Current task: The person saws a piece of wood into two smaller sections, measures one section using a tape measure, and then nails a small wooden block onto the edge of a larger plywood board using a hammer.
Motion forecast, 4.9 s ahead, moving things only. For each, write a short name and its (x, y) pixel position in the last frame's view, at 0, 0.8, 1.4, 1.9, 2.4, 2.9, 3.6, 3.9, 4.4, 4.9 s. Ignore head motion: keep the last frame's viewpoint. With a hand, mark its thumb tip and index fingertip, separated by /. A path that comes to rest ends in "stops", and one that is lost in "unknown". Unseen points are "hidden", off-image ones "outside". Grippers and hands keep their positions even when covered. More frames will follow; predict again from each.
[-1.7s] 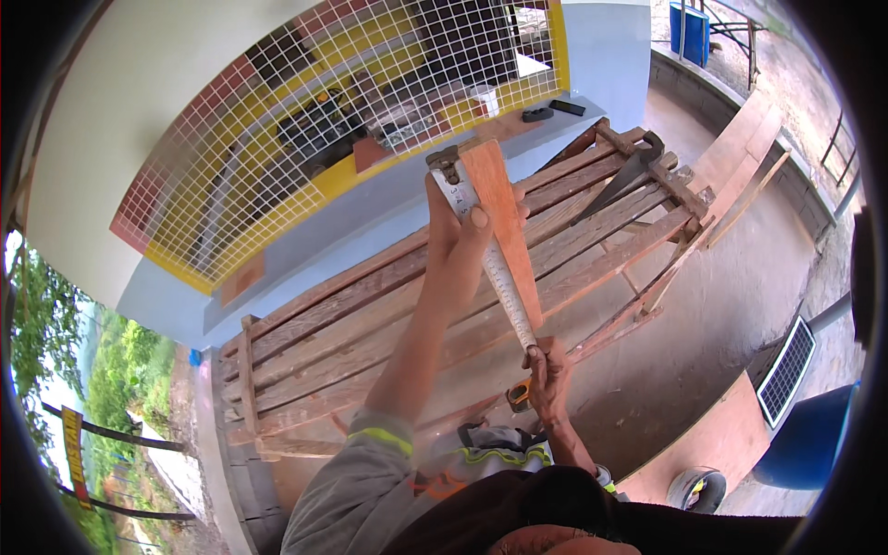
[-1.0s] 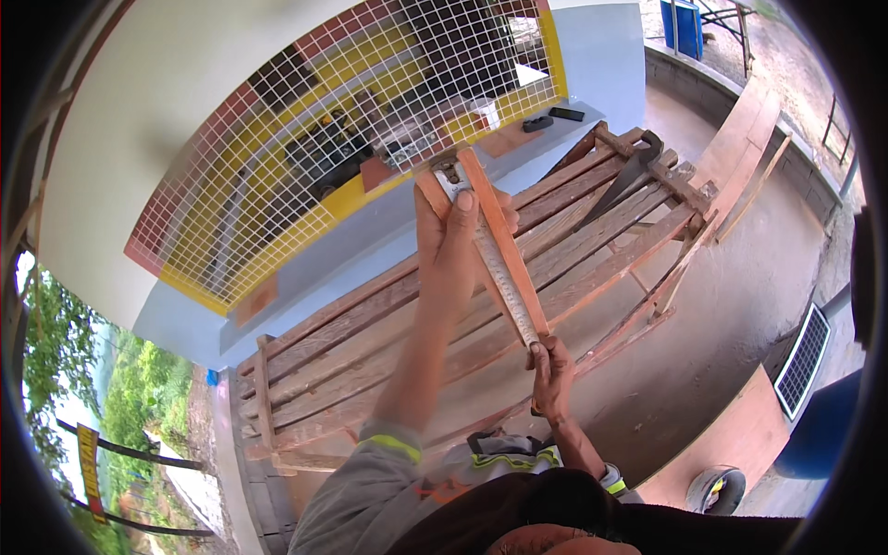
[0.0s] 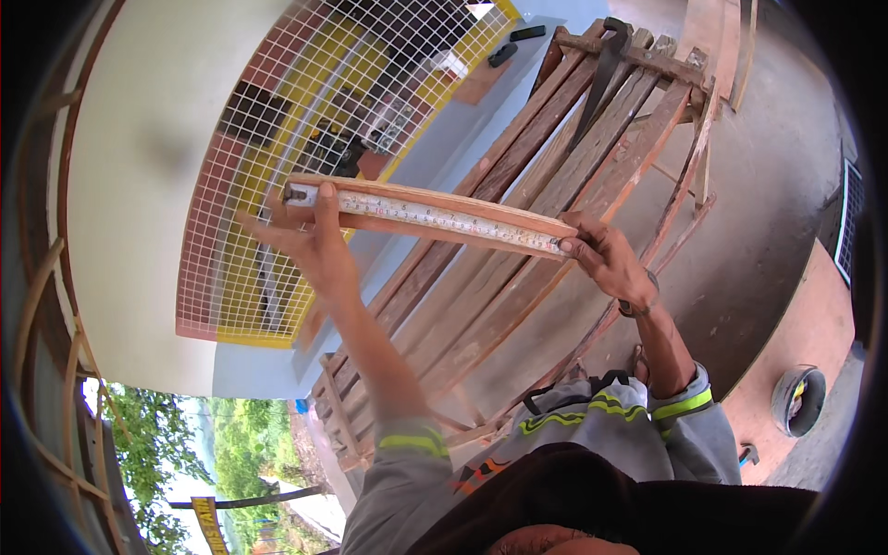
short reddish plywood strip: (433, 218) (492, 255) (496, 265) (496, 267) (514, 261) (521, 255) stops
yellow and black tape measure: (437, 218) (515, 253) (504, 273) (502, 268) (531, 260) (544, 255) stops
left hand: (311, 191)/(254, 200) (469, 253)/(453, 254) (482, 279)/(463, 276) (485, 289)/(479, 278) (500, 262)/(487, 267) (504, 250)/(492, 259) (508, 242)/(494, 247) (510, 246)/(496, 255) (503, 249)/(497, 249) (488, 270)/(505, 247)
right hand: (564, 245)/(560, 227) (602, 245)/(593, 226) (606, 255)/(597, 234) (624, 250)/(610, 227) (636, 249)/(630, 227) stops

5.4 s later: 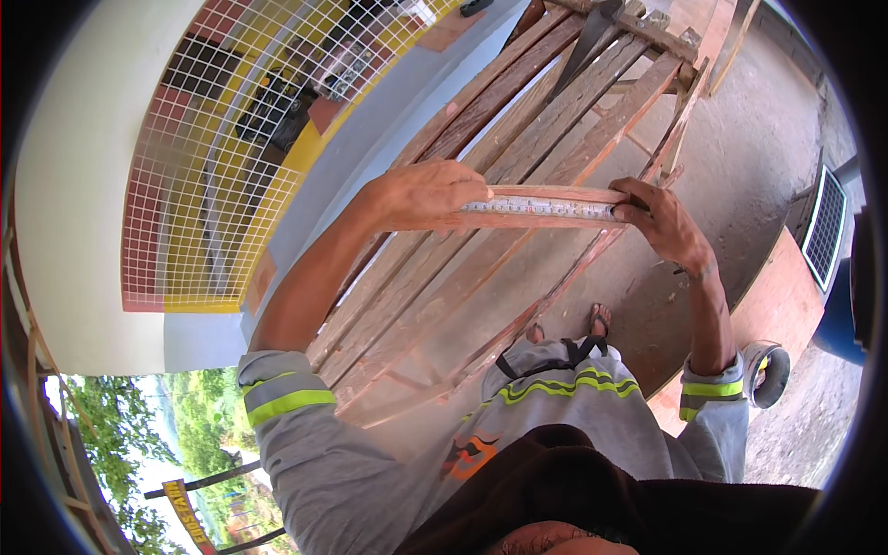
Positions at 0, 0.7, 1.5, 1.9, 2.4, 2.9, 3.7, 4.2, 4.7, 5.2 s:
short reddish plywood strip: (504, 205) (506, 209) (507, 210) (506, 211) (409, 214) (261, 310) (426, 240) (700, 179) (783, 95) hidden
yellow and black tape measure: (527, 205) (522, 211) (524, 212) (522, 213) (467, 251) (373, 234) (464, 205) (464, 205) hidden hidden
left hand: (481, 201)/(482, 194) (491, 195)/(482, 200) (496, 194)/(479, 202) (494, 195)/(473, 208) (371, 228)/(373, 237) (256, 345)/(270, 339) (392, 264)/(404, 276) (676, 162)/(666, 177) (771, 78)/(762, 83) unknown
right hand: (621, 209)/(616, 191) (619, 210)/(616, 195) (619, 213)/(616, 198) (616, 215)/(611, 196) (508, 244)/(487, 218) (402, 222)/(403, 220) (474, 186)/(478, 149) (832, 233)/(820, 243) unknown

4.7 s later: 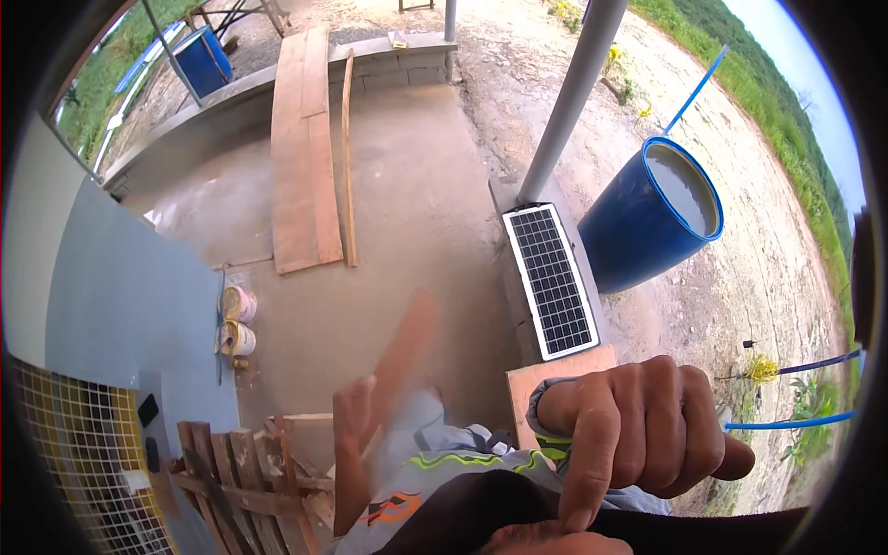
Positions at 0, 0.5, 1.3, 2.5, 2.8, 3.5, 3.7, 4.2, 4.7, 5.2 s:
short reddish plywood strip: (397, 364) (360, 132) (357, 43) (410, 24) (437, 25) (426, 61) stops
hand saw with yellow handle: (398, 40) (398, 40) (398, 40) (402, 38) (414, 31) (426, 45) (425, 42) (429, 39) (424, 40) (412, 41)
left hand: (368, 381)/(366, 391) (343, 136)/(338, 152) (347, 42)/(345, 51) (403, 17)/(397, 19) (434, 22)/(432, 23) (427, 59)/(425, 60) stops
right hand: (754, 456)/(655, 498) (517, 8)/(489, 32) (481, 159)/(482, 165) (393, 54)/(395, 55) (398, 46)/(401, 46) (394, 48)/(395, 48) (395, 43)/(397, 42) (404, 40)/(404, 41) (400, 40)/(401, 40) (385, 37)/(386, 38)

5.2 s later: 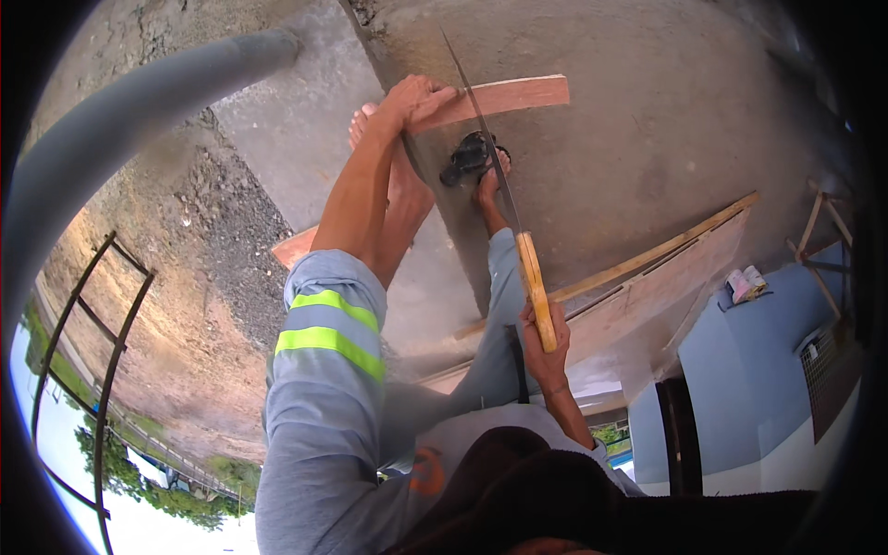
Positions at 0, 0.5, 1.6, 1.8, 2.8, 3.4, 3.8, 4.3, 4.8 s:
short reddish plywood strip: (486, 100) (478, 98) (485, 98) (480, 99) (470, 90) (481, 94) (488, 93) (486, 93) (474, 98)
hand saw with yellow handle: (508, 201) (512, 171) (488, 150) (503, 211) (455, 119) (453, 95) (456, 81) (455, 91) (467, 130)
left hand: (450, 92)/(441, 96) (459, 89)/(442, 98) (460, 87)/(444, 96) (457, 103)/(432, 100) (440, 108)/(432, 93) stops
right hand: (527, 317)/(528, 309) (527, 287)/(548, 250) (509, 247)/(528, 212) (524, 317)/(543, 280) (468, 195)/(488, 160) (468, 178)/(485, 144) (468, 172)/(483, 137) (471, 173)/(484, 139) (475, 208)/(491, 171)

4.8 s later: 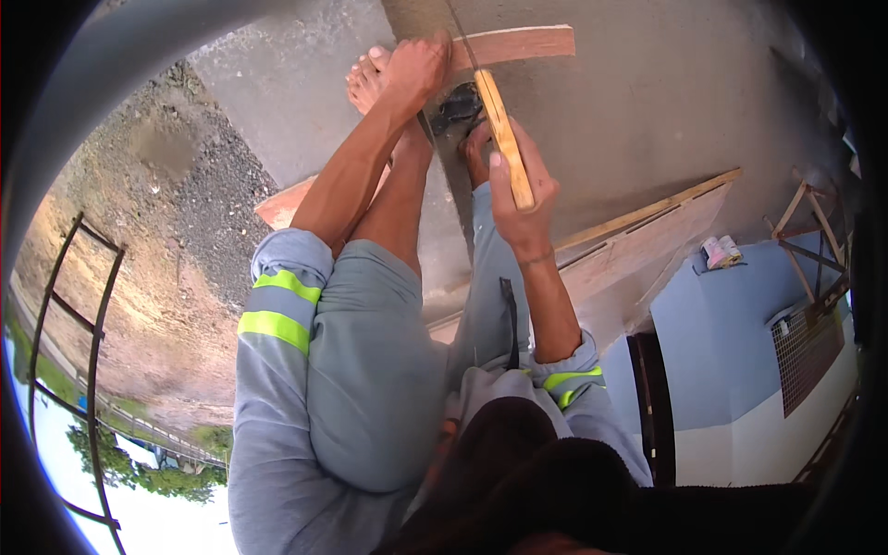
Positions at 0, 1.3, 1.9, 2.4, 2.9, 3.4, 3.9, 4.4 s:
hand saw with yellow handle: (483, 80) (484, 31) (505, 162) (518, 197) (526, 219) (527, 227) (523, 207) (518, 187)
right hand: (502, 167)/(519, 129) (502, 115)/(519, 82) (522, 255)/(537, 214) (530, 294)/(545, 252) (539, 318)/(549, 276) (542, 333)/(552, 288) (537, 303)/(550, 263) (534, 281)/(547, 241)

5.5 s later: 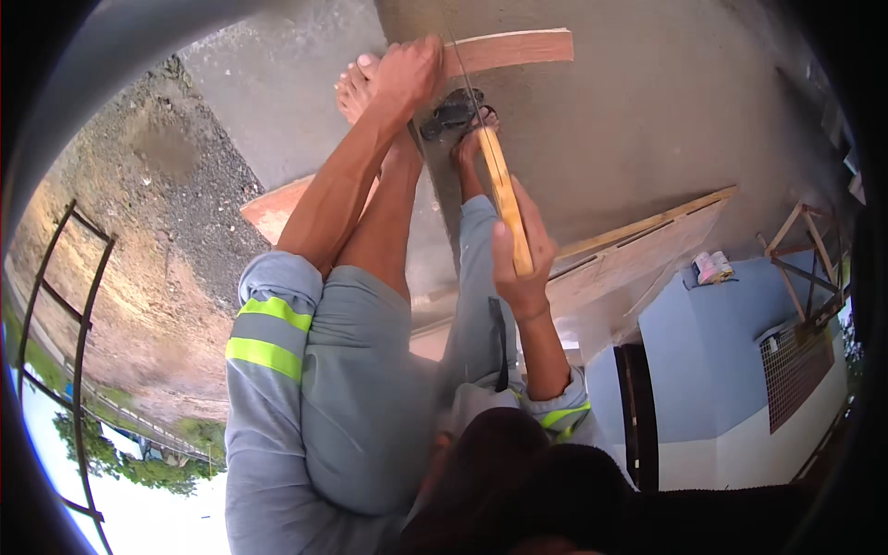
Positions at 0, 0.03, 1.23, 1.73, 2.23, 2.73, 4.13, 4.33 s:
short reddish plywood strip: (480, 53) (483, 53) (503, 54) (503, 46) (505, 62) (493, 51) (497, 46) (498, 55)
hand saw with yellow handle: (483, 128) (499, 169) (491, 70) (482, 69) (513, 216) (517, 207) (513, 201) (520, 213)
left hand: (444, 65)/(436, 53) (439, 68)/(430, 56) (455, 59)/(449, 49) (453, 57)/(446, 48) (458, 75)/(450, 58) (448, 65)/(435, 50) (448, 69)/(439, 48) (454, 83)/(447, 64)
right hand: (513, 233)/(531, 190) (518, 279)/(535, 236) (500, 161)/(518, 123) (491, 151)/(512, 113) (516, 329)/(537, 288) (529, 307)/(544, 269) (523, 320)/(545, 279) (531, 328)/(554, 282)

